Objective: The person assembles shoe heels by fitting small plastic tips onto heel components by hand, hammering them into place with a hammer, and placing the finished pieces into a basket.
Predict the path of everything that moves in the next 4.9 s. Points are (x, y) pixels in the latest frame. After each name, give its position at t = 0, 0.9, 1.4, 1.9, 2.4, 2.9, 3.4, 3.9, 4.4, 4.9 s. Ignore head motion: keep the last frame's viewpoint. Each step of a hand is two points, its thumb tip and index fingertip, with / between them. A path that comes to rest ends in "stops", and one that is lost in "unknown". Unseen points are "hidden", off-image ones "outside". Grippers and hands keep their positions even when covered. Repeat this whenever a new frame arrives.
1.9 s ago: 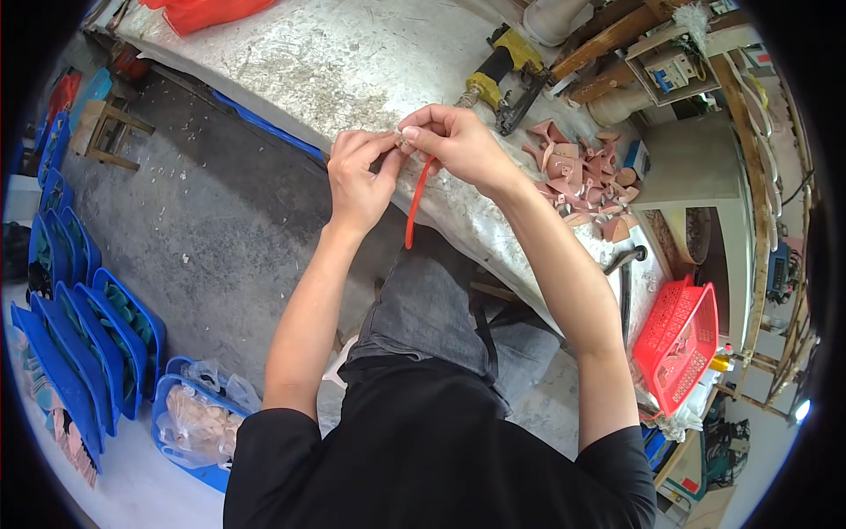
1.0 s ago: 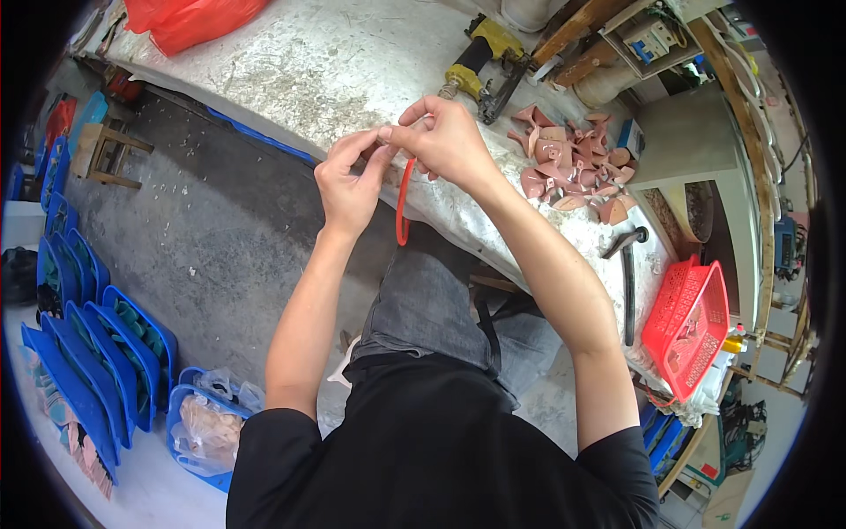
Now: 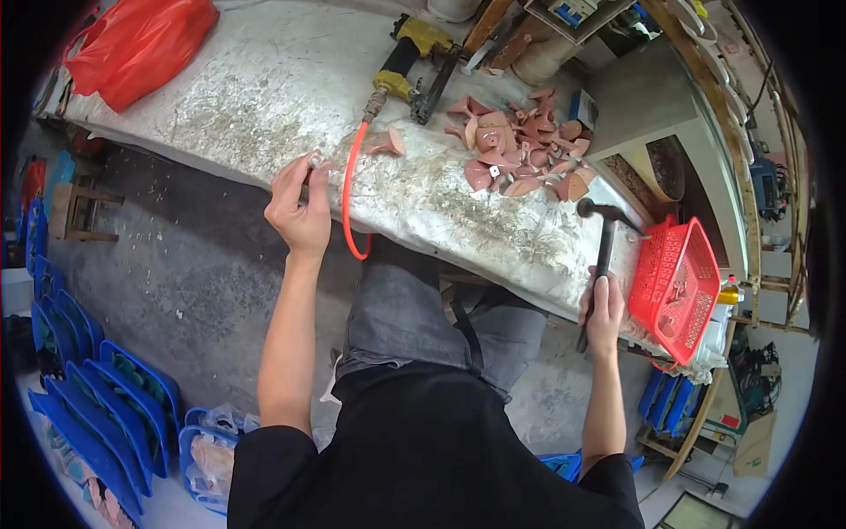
black-handled claw hammer: (605, 251) (376, 178) (497, 152) (379, 175) (445, 198) (554, 256) (543, 252) stops
red perforated plastic basket: (682, 288) (682, 288) (682, 288) (682, 288) (682, 288) (682, 288) (682, 288) (684, 296) (706, 306) (705, 306)
pink shoe heel: (313, 172) (329, 170) (318, 168) (320, 167) (331, 165) (430, 204) (584, 247) (644, 277) hidden hidden
left hand: (321, 166)/(316, 154) (331, 163)/(325, 152) (326, 175)/(301, 143) (324, 173)/(303, 148) (341, 171)/(323, 147) (418, 213)/(441, 217) (573, 250)/(594, 261) (639, 276)/(651, 279) (658, 300)/(664, 297) (653, 279)/(660, 274)
right hand: (599, 275)/(588, 273) (393, 220)/(398, 162) (467, 245)/(492, 161) (395, 212)/(396, 168) (445, 238)/(456, 193) (569, 274)/(578, 258) (649, 320)/(677, 318) (668, 334)/(668, 343) (711, 342)/(708, 343) (715, 341)/(709, 339)

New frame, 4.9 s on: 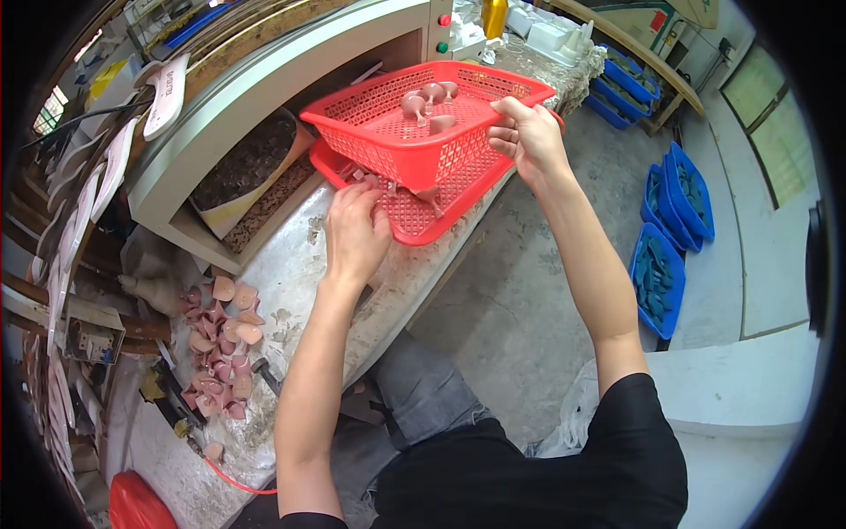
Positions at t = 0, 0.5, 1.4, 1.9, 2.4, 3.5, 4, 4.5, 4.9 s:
red perforated plastic basket: (428, 119) (435, 124) (476, 120) (437, 148) (425, 138) stops
red perforated plastic basket: (423, 209) (425, 216) (408, 187) (425, 237) (378, 214) stops
small plastic heel tip: hidden hidden hidden hidden hidden (293, 317) (267, 370) (254, 406) (253, 405)
left hand: (375, 208)/(375, 189) (430, 164)/(429, 130) (388, 203)/(362, 171) (343, 194)/(352, 174) (340, 354)/(330, 329) (269, 427)/(260, 419) (267, 414)/(262, 410) (265, 408)/(256, 402) (267, 408)/(256, 401)
right hand: (498, 95)/(495, 102) (511, 104)/(507, 108) (595, 110)/(579, 99) (508, 148)/(518, 130) (414, 257)/(410, 235) (291, 309)/(287, 317) (267, 365)/(263, 371) (253, 407)/(257, 403) (254, 407)/(253, 397)

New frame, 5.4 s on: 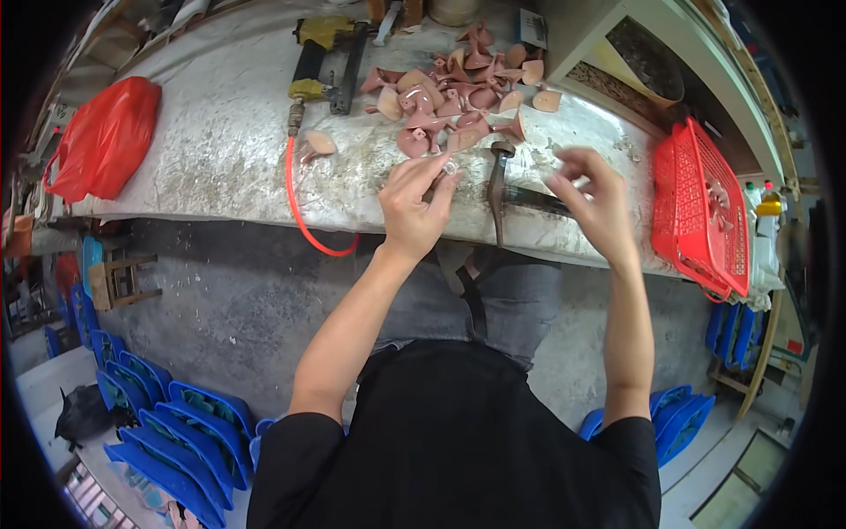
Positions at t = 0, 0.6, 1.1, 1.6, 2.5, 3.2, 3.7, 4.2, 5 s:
black-handled claw hammer: (529, 198) (476, 180) (261, 192) (247, 168) (599, 206) (600, 205) (627, 218) stops
pink shoe heel: (438, 179) (256, 177) (274, 177) (271, 177) (304, 189) (502, 154) (632, 160) (705, 174) (705, 174)
small plastic heel tip: (449, 165) (242, 171) hidden hidden hidden hidden hidden hidden hidden
left hand: (452, 174)/(446, 153) (253, 176)/(245, 167) (266, 178)/(259, 170) (264, 184)/(242, 166) (258, 188)/(274, 177) (513, 130)/(542, 131) (612, 180)/(615, 151) (486, 138)/(491, 120) (503, 161)/(509, 151)
right hand: (549, 178)/(557, 155) (502, 252)/(497, 237) (318, 224)/(301, 173) (332, 203)/(311, 141) (602, 258)/(613, 225) (581, 230)/(589, 211) (603, 199)/(612, 183) (615, 154)/(618, 138) (593, 139)/(596, 124)

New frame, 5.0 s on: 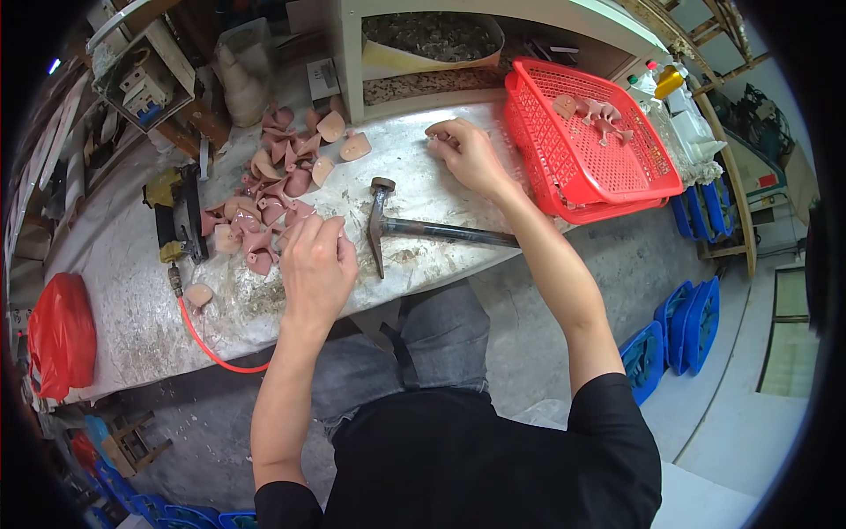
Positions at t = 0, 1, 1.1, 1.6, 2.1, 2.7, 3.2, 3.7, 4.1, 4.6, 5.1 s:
black-handled claw hammer: (434, 231) (434, 231) (434, 231) (434, 231) (434, 231) (434, 231) (447, 213) (435, 188) (241, 305) (145, 378) (165, 363)
pink shoe heel: (299, 227) (346, 237) (345, 237) (347, 237) (346, 237) (344, 237) (275, 273) (220, 306) (186, 328) stops
small plastic heel tip: (431, 139) (347, 238) (342, 231) (338, 233) (344, 229) (340, 232) (262, 273) (206, 306) (175, 326) (174, 327) hidden
left hand: (341, 232)/(341, 219) (338, 242)/(333, 227) (338, 243)/(333, 227) (342, 243)/(337, 228) (341, 239)/(335, 227) (345, 239)/(338, 222) (383, 229)/(377, 225) (321, 242)/(307, 232) (179, 331)/(168, 326) stops
right hand: (432, 145)/(430, 128) (354, 248)/(351, 227) (346, 243)/(344, 221) (347, 248)/(342, 225) (357, 251)/(359, 215) (353, 234)/(344, 225) (482, 198)/(481, 186) (477, 213)/(471, 205) (305, 311)/(304, 302) (206, 368)/(187, 335) (210, 355)/(192, 326)

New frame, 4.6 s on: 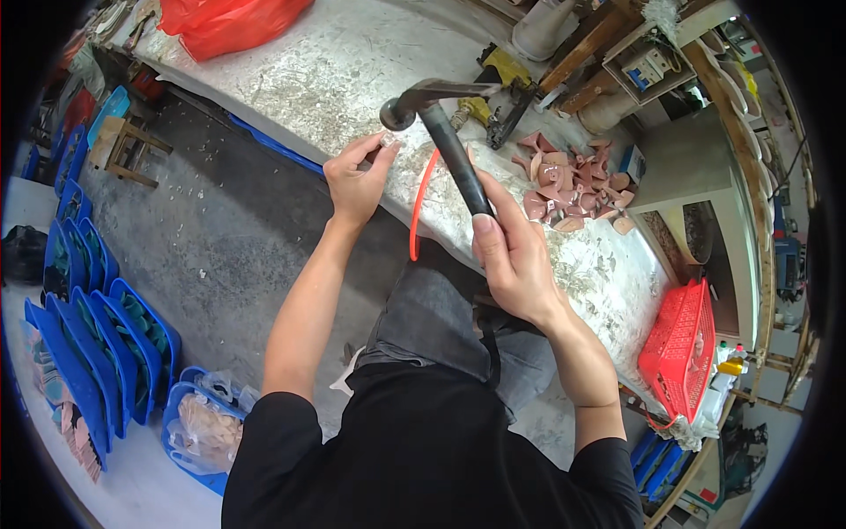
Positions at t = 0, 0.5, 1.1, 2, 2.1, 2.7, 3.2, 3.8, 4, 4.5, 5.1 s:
black-handled claw hammer: (452, 152) (430, 160) (425, 167) (599, 291) (588, 292) (559, 269) stops
pink shoe heel: (382, 148) (381, 151) (379, 153) (420, 169) (465, 187) (688, 325) (689, 322) (691, 319) (691, 319) (691, 319) hidden
pink shoe heel: hidden hidden hidden hidden hidden hidden hidden (560, 212) (531, 241) (540, 244) (550, 244)
small plastic heel tip: hidden hidden hidden hidden hidden hidden hidden hidden (654, 289) (647, 321) (604, 263)
left hand: (394, 146)/(384, 131) (392, 148)/(384, 136) (390, 157)/(379, 132) (419, 178)/(442, 177) (476, 203)/(507, 215) (703, 333)/(714, 326) (615, 215)/(619, 208) (555, 220)/(563, 222) (533, 247)/(534, 247) (541, 246)/(545, 236) (551, 246)/(557, 241)
right hand: (476, 220)/(473, 176) (449, 207)/(451, 169) (444, 215)/(451, 175) (600, 326)/(610, 310) (603, 322)/(614, 309) (592, 312)/(600, 301) (649, 284)/(659, 275) (639, 270)/(645, 261) (659, 292)/(660, 277) (650, 325)/(645, 307) (607, 266)/(599, 256)

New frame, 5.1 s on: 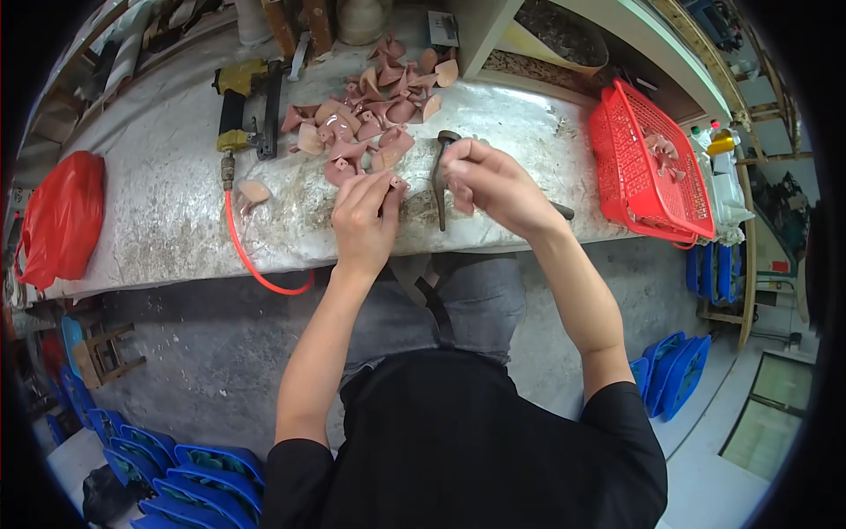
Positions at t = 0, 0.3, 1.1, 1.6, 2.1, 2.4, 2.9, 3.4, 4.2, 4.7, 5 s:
black-handled claw hammer: (444, 183) (444, 183) (444, 183) (444, 183) (472, 184) (506, 184) (301, 181) (266, 183) (260, 223) (262, 214) (265, 210)
pink shoe heel: (393, 188) (395, 192) (392, 196) (387, 194) (389, 196) (330, 189) (225, 233) stops
small plastic heel tip: (446, 168) (405, 179) (396, 183) (395, 181) (398, 181) (321, 195) (222, 222) (215, 225) hidden hidden hidden
left hand: (396, 188)/(397, 179) (395, 190)/(391, 177) (397, 191)/(394, 177) (394, 189)/(393, 172) (399, 185)/(390, 170) (340, 193)/(326, 179) (223, 227)/(214, 226) (224, 229)/(213, 225) (230, 239)/(205, 223) stops
right hand: (450, 169)/(436, 165) (410, 192)/(405, 172) (409, 192)/(398, 176) (411, 194)/(413, 180) (507, 210)/(508, 182) (524, 226)/(520, 222) (320, 249)/(307, 205) (278, 247)/(263, 207) (279, 265)/(257, 223) (276, 265)/(259, 223) (282, 254)/(269, 217)

